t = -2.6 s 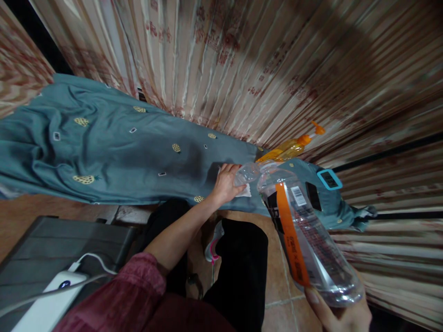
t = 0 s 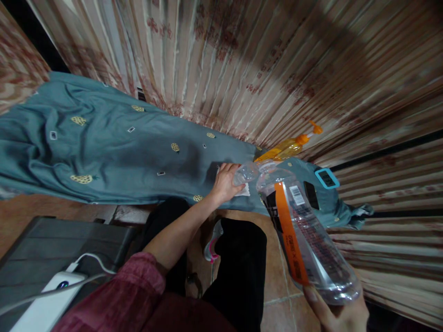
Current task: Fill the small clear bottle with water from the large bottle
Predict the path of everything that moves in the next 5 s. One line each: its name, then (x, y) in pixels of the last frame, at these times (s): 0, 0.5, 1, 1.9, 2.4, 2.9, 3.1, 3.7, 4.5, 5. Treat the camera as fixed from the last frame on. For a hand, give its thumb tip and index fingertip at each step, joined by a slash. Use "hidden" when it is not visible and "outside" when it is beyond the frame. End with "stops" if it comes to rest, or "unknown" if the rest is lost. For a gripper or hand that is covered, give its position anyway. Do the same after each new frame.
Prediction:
large clear bottle with orange label: (305, 235) (305, 235) (306, 235) (306, 235) (304, 234) (297, 234) (296, 234) (290, 233) (287, 229) (287, 229)
left hand: (243, 185)/(243, 168) (243, 185)/(243, 169) (243, 185)/(243, 169) (243, 185)/(242, 168) (243, 185)/(243, 168) (241, 184)/(240, 162) (241, 184)/(242, 165) (241, 180)/(240, 166) (238, 179)/(236, 164) (234, 181)/(234, 163)
right hand: (305, 273)/(325, 251) (305, 273)/(325, 252) (305, 273)/(326, 251) (305, 273)/(324, 252) (304, 272)/(324, 251) (298, 269)/(316, 251) (297, 268)/(316, 253) (290, 265)/(310, 247) (283, 261)/(314, 238) (288, 261)/(309, 240)

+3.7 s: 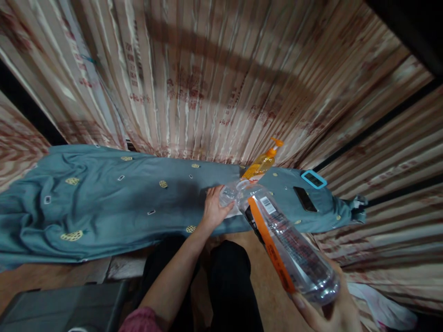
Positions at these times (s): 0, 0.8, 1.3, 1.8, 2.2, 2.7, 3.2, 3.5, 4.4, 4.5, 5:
large clear bottle with orange label: (287, 244) (282, 241) (281, 241) (284, 241) (285, 237) (288, 236) (290, 236) stops
right hand: (292, 280)/(310, 255) (285, 278)/(310, 244) (289, 275)/(306, 247) (288, 279)/(307, 250) (291, 277)/(307, 247) (295, 275)/(310, 249) (297, 275)/(312, 246) (299, 275)/(313, 246) (302, 273)/(314, 245) stops

